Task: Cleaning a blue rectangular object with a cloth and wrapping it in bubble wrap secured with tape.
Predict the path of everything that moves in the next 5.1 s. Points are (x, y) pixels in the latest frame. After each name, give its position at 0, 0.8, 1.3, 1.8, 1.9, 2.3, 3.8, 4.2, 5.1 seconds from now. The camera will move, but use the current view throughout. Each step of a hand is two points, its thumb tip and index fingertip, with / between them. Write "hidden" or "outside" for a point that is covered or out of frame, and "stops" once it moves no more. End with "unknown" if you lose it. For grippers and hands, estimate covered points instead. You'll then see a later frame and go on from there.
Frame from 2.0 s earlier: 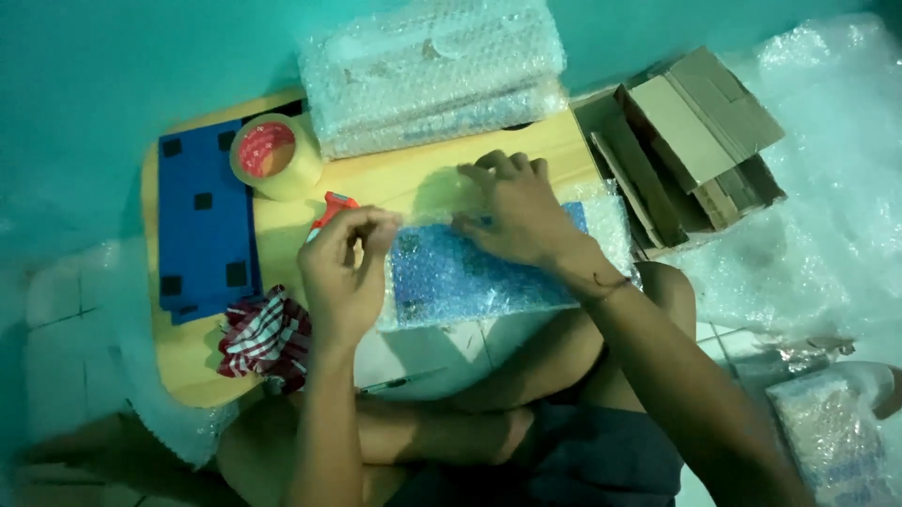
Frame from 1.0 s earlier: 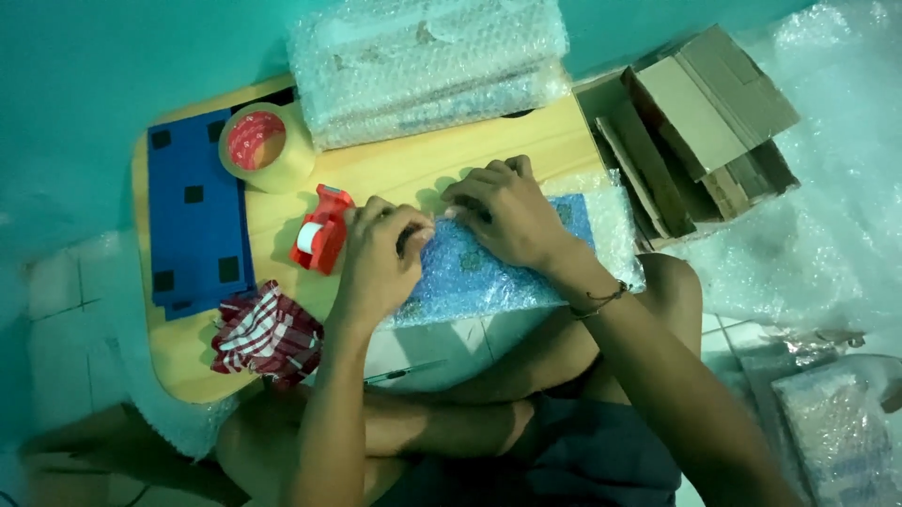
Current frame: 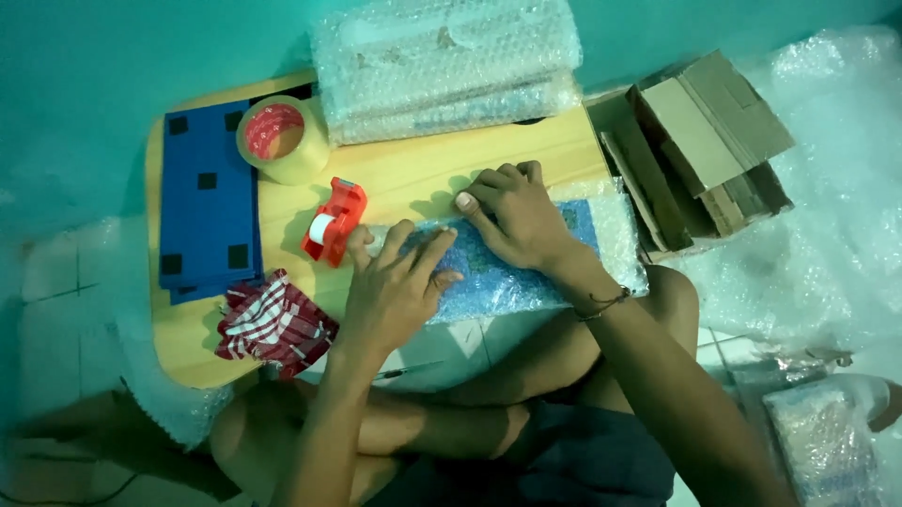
red tape dispenser: (334, 223) (338, 235) (458, 341) (475, 351) (475, 353) (471, 350) (473, 340) (474, 343) (343, 292)
small piece of clear tape: hidden hidden hidden hidden hidden hidden (535, 352) (538, 356) (546, 324)
left hand: (461, 271)/(455, 229) (347, 262)/(313, 224) (433, 374)/(446, 340) (444, 374)/(464, 350) (442, 374)/(461, 344) (432, 375)/(452, 335) (447, 362)/(438, 329) (448, 364)/(435, 331) (334, 328)/(284, 300)
right hand: (459, 200)/(468, 206) (493, 184)/(483, 192) (489, 362)/(489, 324) (504, 373)/(509, 368) (506, 374)/(519, 370) (523, 374)/(521, 368) (548, 363)/(563, 316) (535, 361)/(554, 320) (583, 343)/(589, 316)

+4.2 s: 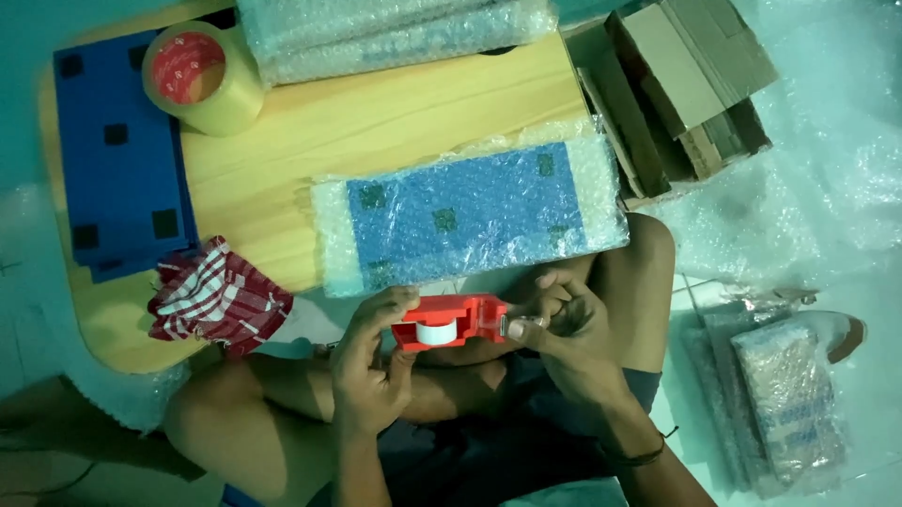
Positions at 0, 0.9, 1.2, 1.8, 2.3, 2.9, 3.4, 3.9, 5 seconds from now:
red tape dispenser: (450, 323) (289, 275) (256, 229) (269, 225) stops
small piece of clear tape: (519, 324) (528, 292) (519, 298) (509, 334) (461, 339) (546, 192) (544, 191) (560, 214) (543, 167)
left hand: (422, 340)/(405, 307) (286, 314)/(219, 286) (275, 260)/(227, 237) (505, 339)/(495, 344) (446, 318)/(449, 303) (538, 180)/(532, 153) (514, 180)/(534, 183) (519, 202)/(542, 192) (548, 185)/(551, 186)
right hand: (516, 330)/(535, 284) (568, 312)/(574, 281) (567, 336)/(566, 272) (538, 367)/(548, 297) (537, 194)/(549, 113) (564, 159)/(550, 157) (547, 171)/(537, 144) (547, 177)/(547, 163) (559, 163)/(546, 157)

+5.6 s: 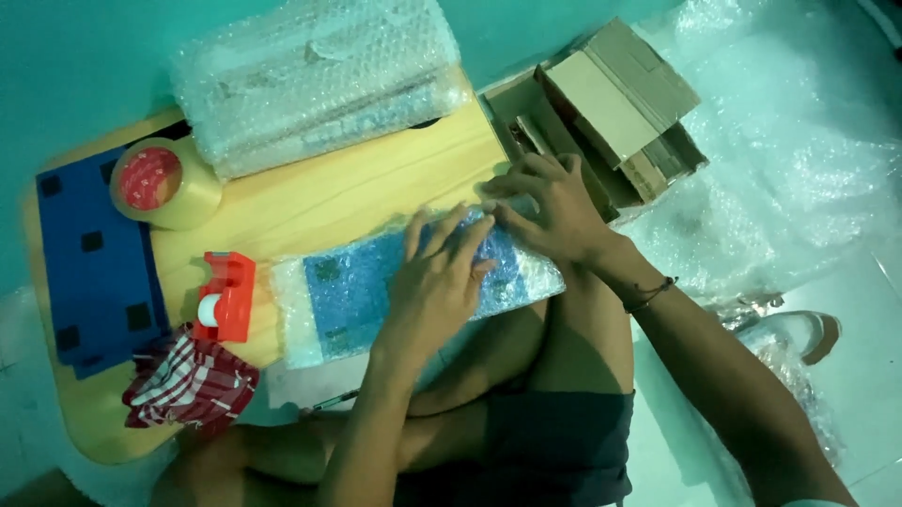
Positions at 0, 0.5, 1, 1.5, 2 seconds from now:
red tape dispenser: (224, 297) (224, 297) (231, 301) (347, 369) (381, 386)
blue rectangular object in bubble wrap: (414, 282) (427, 275) (406, 292) (375, 302) (375, 302)
left hand: (494, 258)/(492, 222) (432, 335)/(420, 299) (256, 324)/(151, 296) (344, 411)/(309, 365) (363, 429)/(362, 391)
right hand: (497, 213)/(491, 195) (493, 222)/(512, 177) (492, 218)/(499, 196) (393, 404)/(373, 344) (409, 402)/(434, 394)

